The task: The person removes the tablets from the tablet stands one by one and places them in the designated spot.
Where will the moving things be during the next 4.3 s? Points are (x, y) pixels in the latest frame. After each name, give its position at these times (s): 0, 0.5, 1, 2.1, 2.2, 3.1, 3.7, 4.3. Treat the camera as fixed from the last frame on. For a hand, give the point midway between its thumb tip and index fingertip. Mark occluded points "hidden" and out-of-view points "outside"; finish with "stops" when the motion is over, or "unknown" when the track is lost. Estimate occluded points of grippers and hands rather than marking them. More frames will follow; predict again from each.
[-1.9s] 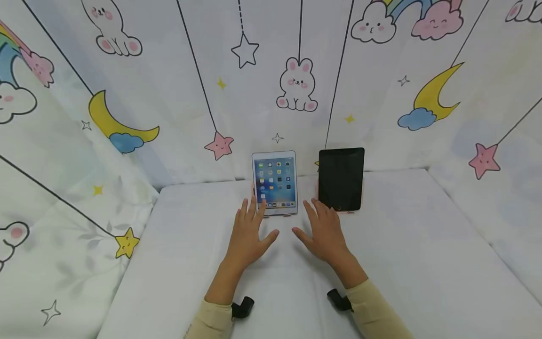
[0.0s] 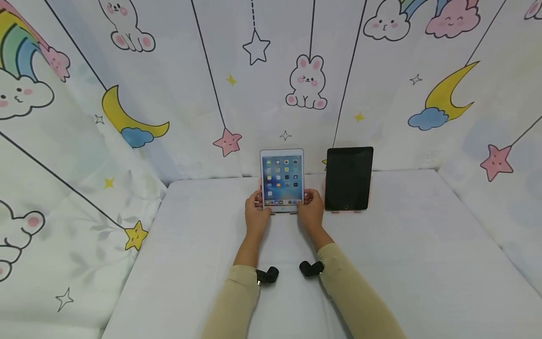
white tablet with lit screen: (282, 180) (282, 180) (283, 174) (235, 184) (233, 186) (232, 202) stops
left hand: (266, 200) (266, 199) (263, 190) (214, 199) (213, 200) (212, 213) stops
right hand: (303, 198) (304, 197) (302, 194) (254, 196) (253, 199) (249, 211) (251, 215) (248, 218)

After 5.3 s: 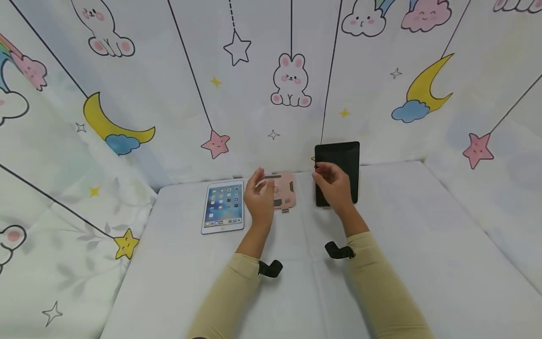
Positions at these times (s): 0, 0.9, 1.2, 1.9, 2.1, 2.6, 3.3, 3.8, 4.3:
black tablet with dark screen: (340, 170) (337, 173) (337, 173) (337, 174) (337, 175) (340, 175) (370, 167) (396, 173) (392, 191)
left hand: (269, 175) (319, 195) (321, 195) (321, 196) (320, 195) (323, 196) (353, 187) (379, 196) (383, 210)
right hand: (318, 170) (362, 187) (359, 190) (356, 193) (356, 193) (359, 192) (395, 183) (423, 185) (422, 200)

